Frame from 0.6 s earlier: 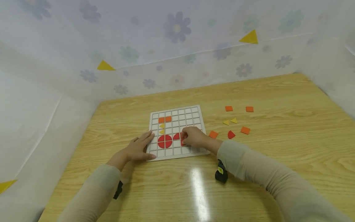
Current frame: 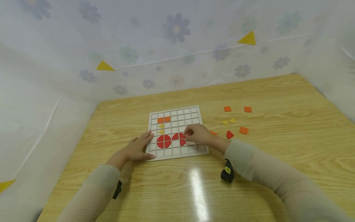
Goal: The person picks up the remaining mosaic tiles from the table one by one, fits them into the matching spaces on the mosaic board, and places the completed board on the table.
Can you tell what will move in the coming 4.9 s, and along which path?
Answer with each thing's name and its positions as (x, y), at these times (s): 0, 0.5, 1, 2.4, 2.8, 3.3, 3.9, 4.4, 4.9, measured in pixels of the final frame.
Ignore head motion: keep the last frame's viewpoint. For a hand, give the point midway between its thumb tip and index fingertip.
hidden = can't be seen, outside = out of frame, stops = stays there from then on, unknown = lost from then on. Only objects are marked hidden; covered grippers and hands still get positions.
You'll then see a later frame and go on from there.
right hand: (186, 137) (196, 135) (208, 134) (231, 132) stops

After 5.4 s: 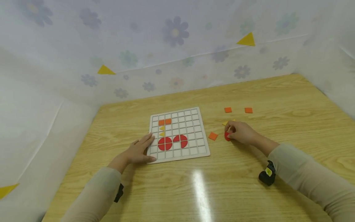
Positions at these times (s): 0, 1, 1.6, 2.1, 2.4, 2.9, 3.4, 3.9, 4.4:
red quarter-circle tile: (227, 136) (216, 134) (205, 133) (196, 135) (193, 136) (186, 137) (180, 139) (178, 142) (177, 142)
right hand: (229, 134) (218, 131) (206, 131) (197, 133) (193, 134) (187, 135) (181, 138) (178, 140) (177, 141)

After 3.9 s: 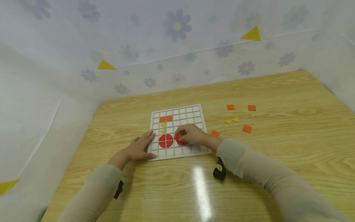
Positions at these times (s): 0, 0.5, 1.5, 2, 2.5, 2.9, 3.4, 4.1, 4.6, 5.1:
right hand: (178, 138) (177, 139) (177, 140) (178, 141) (178, 142) (178, 141) (182, 141) (186, 137) (194, 133) (204, 129)

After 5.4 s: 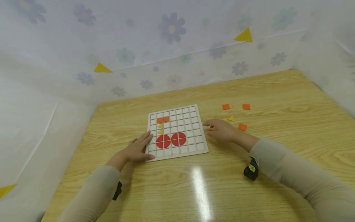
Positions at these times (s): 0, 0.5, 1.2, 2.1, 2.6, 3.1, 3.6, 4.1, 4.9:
right hand: (206, 128) (214, 127) (228, 117) (235, 116) (233, 117) (234, 118) (234, 117) (231, 115) unknown

